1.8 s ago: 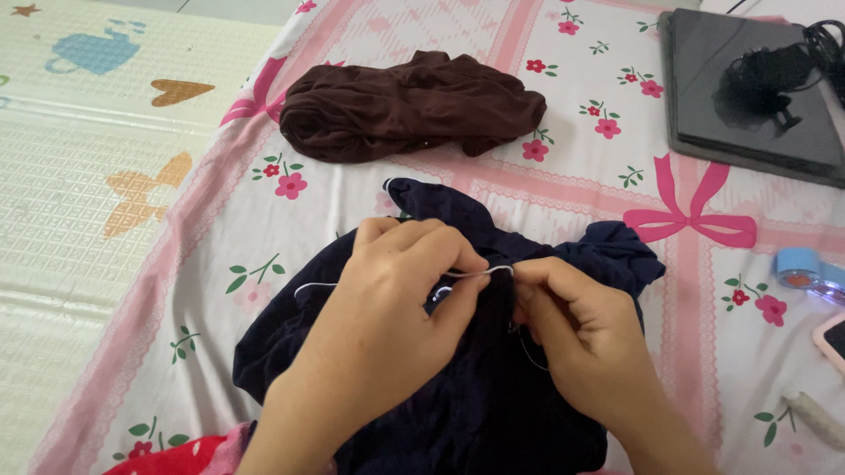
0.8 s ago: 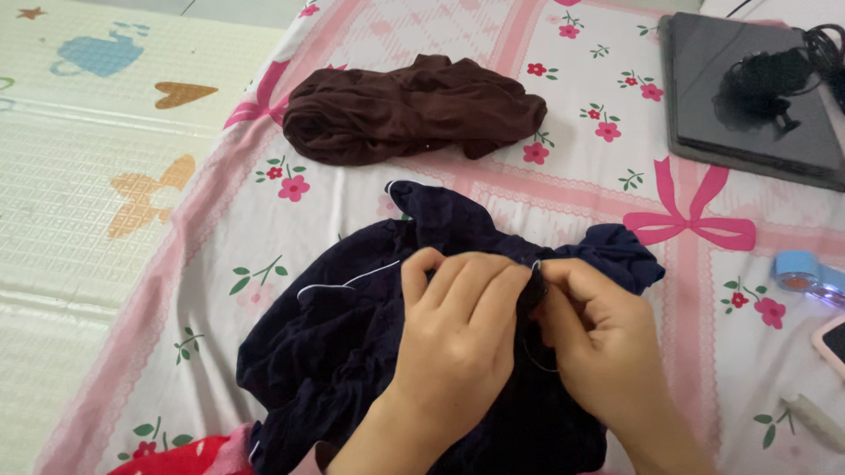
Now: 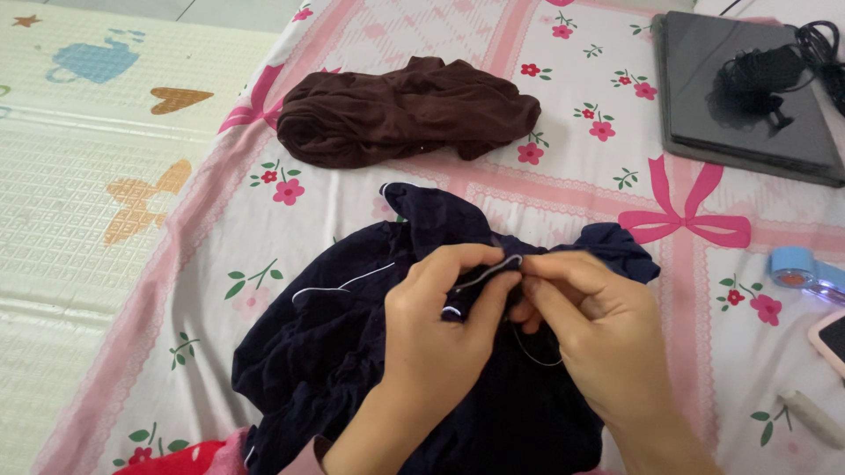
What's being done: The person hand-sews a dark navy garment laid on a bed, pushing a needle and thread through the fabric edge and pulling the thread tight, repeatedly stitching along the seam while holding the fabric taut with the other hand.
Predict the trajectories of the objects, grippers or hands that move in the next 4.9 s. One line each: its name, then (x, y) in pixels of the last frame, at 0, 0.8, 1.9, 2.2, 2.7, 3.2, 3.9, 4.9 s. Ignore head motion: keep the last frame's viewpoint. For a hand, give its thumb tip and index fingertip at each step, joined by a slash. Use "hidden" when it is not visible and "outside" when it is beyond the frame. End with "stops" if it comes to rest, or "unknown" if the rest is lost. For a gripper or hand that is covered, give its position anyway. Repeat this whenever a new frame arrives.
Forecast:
navy garment with white piping: (442, 338) (440, 345) (426, 342) (441, 344) (450, 364) (450, 364) (450, 364) (451, 355)
sewing needle with white thread: (520, 267) (518, 256) (560, 221) (750, 204) (591, 219) (817, 229) (502, 234) hidden
left hand: (509, 276)/(495, 254) (499, 291)/(497, 272) (477, 287)/(477, 274) (437, 263)/(446, 227) (430, 185)/(425, 248) (317, 177)/(318, 200) (512, 221)/(478, 231) (532, 308)/(549, 265)
right hand: (535, 281)/(530, 269) (515, 266)/(507, 256) (577, 207)/(579, 204) (765, 167)/(771, 157) (631, 206)/(623, 200) outside (504, 246)/(483, 245) (599, 293)/(613, 247)

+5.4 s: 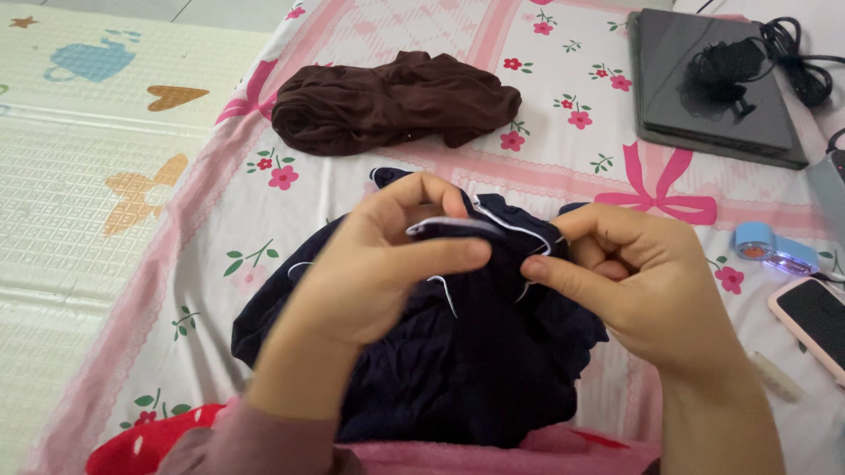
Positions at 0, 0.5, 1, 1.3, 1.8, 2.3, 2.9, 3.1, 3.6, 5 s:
sewing needle with white thread: hidden hidden hidden hidden hidden (585, 282) (523, 249) (525, 254) (511, 251) hidden
left hand: (480, 252)/(463, 215) (494, 227)/(463, 206) (528, 265)/(518, 242) (525, 275)/(527, 260) (523, 271)/(525, 256) (492, 236)/(494, 232) (496, 237)/(489, 240) (500, 244)/(486, 254) (484, 270)/(486, 240) (511, 241)/(516, 214)
right hand: (536, 268)/(542, 248) (541, 254)/(538, 244) (561, 244)/(563, 235) (553, 263)/(565, 247) (549, 242)/(542, 229) (601, 257)/(560, 211) (558, 264)/(546, 243) (555, 266)/(542, 248) (496, 254)/(488, 243) (539, 238)/(532, 229)

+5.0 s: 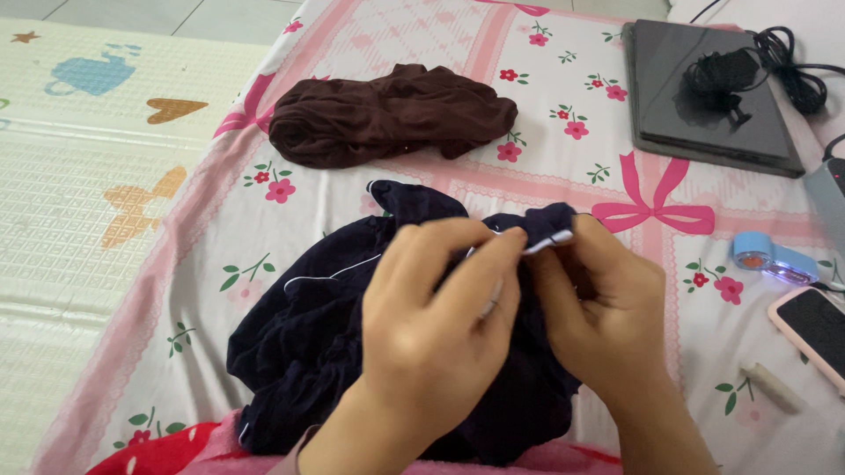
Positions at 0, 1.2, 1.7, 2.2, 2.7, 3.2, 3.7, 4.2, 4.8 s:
sewing needle with white thread: hidden (516, 258) (496, 284) (491, 284) (484, 296) (478, 298) (478, 290) (470, 300) (459, 323)
left hand: (507, 257)/(511, 231) (471, 241)/(462, 223) (470, 247)/(451, 242) (460, 244)/(449, 239) (462, 241)/(450, 236) (465, 248)/(450, 244) (458, 243)/(446, 239) (468, 219)/(452, 225) (462, 245)/(442, 249)
right hand: (536, 251)/(529, 242) (537, 260)/(528, 256) (515, 259)/(507, 255) (509, 260)/(500, 259) (508, 259)/(496, 258) (496, 261)/(484, 261) (492, 258)/(483, 254) (496, 260)/(484, 242) (467, 287)/(448, 266)

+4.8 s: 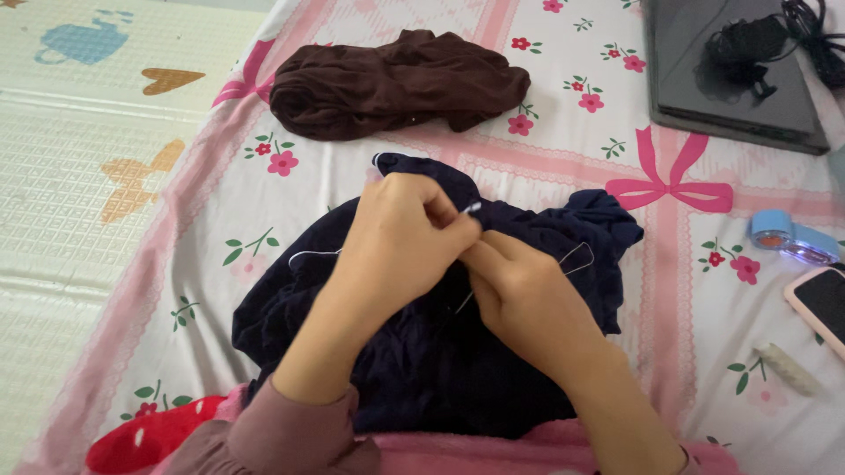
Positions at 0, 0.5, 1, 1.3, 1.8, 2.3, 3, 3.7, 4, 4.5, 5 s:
sewing needle with white thread: (466, 301) (479, 272) (489, 267) (511, 242) (518, 223) (516, 222) (508, 224) (522, 223) (497, 219) (482, 219) (505, 218)
left hand: (470, 221)/(449, 225) (442, 186)/(440, 203) (473, 188)/(467, 203) (466, 188)/(445, 211) (477, 211)/(462, 219) (477, 215)/(452, 223) (462, 219)/(442, 222) (489, 215)/(488, 210) (485, 224)/(483, 225) (481, 238)/(474, 230) (497, 237)/(466, 195)
right hand: (475, 264)/(456, 243) (501, 232)/(490, 224) (513, 229)/(502, 220) (524, 227)/(511, 214) (534, 228)/(522, 215) (533, 231)/(519, 214) (521, 236)/(505, 214) (526, 234)/(524, 220) (515, 242)/(516, 241) (510, 248)/(507, 234) (518, 230)/(518, 227)

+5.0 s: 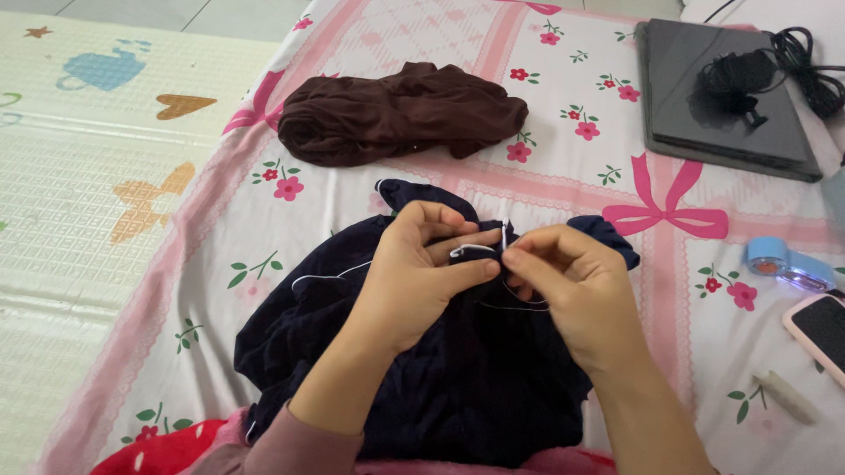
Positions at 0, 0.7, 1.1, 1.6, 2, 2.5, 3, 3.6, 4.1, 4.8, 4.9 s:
sewing needle with white thread: (504, 243) (525, 240) (527, 239) (499, 253) (527, 249) (548, 228) (774, 228) (498, 233) (583, 243) (489, 247) (488, 251)
left hand: (496, 262)/(465, 221) (495, 286)/(489, 268) (489, 286)/(471, 280) (489, 257)/(464, 229) (473, 275)/(452, 243) (507, 274)/(497, 249) (440, 250)/(425, 231) (482, 229)/(502, 217) (448, 223)/(463, 214) (470, 245)/(483, 233) (468, 247)/(481, 235)
right hand: (517, 255)/(517, 252) (541, 238)/(537, 235) (543, 233)/(541, 233) (507, 251)/(507, 253) (549, 227)/(549, 231) (583, 215)/(580, 212) (814, 187)/(799, 202) (507, 238)/(513, 226) (582, 214)/(589, 214) (495, 251)/(499, 252) (497, 257)/(499, 254)

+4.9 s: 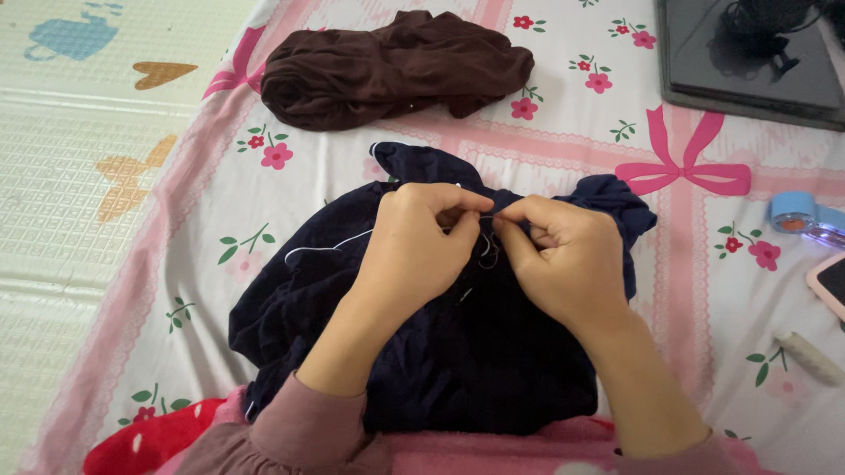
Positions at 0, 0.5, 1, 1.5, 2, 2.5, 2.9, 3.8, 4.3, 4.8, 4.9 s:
navy garment with white piping: (434, 296) (436, 296) (437, 295) (458, 299) (450, 298) stops
sewing needle with white thread: (492, 216) (578, 196) hidden hidden hidden hidden hidden hidden hidden hidden hidden
left hand: (471, 213)/(485, 199) (429, 193)/(444, 182) (461, 179)/(470, 142) (525, 195)/(531, 164) (508, 228)/(499, 160) (485, 200)/(464, 190) (494, 192)/(481, 185) (490, 191)/(458, 171) (485, 210)/(472, 183) (510, 222)/(497, 208) (509, 229)/(498, 212)
right hand: (503, 222)/(504, 219) (583, 178)/(591, 191) (488, 250)/(498, 231) (590, 278)/(634, 250) (521, 207)/(532, 191) (525, 213)/(523, 203) (511, 230)/(514, 218) (522, 205)/(521, 203) (524, 204)/(514, 192) (522, 214)/(513, 202) (523, 216)/(509, 208)

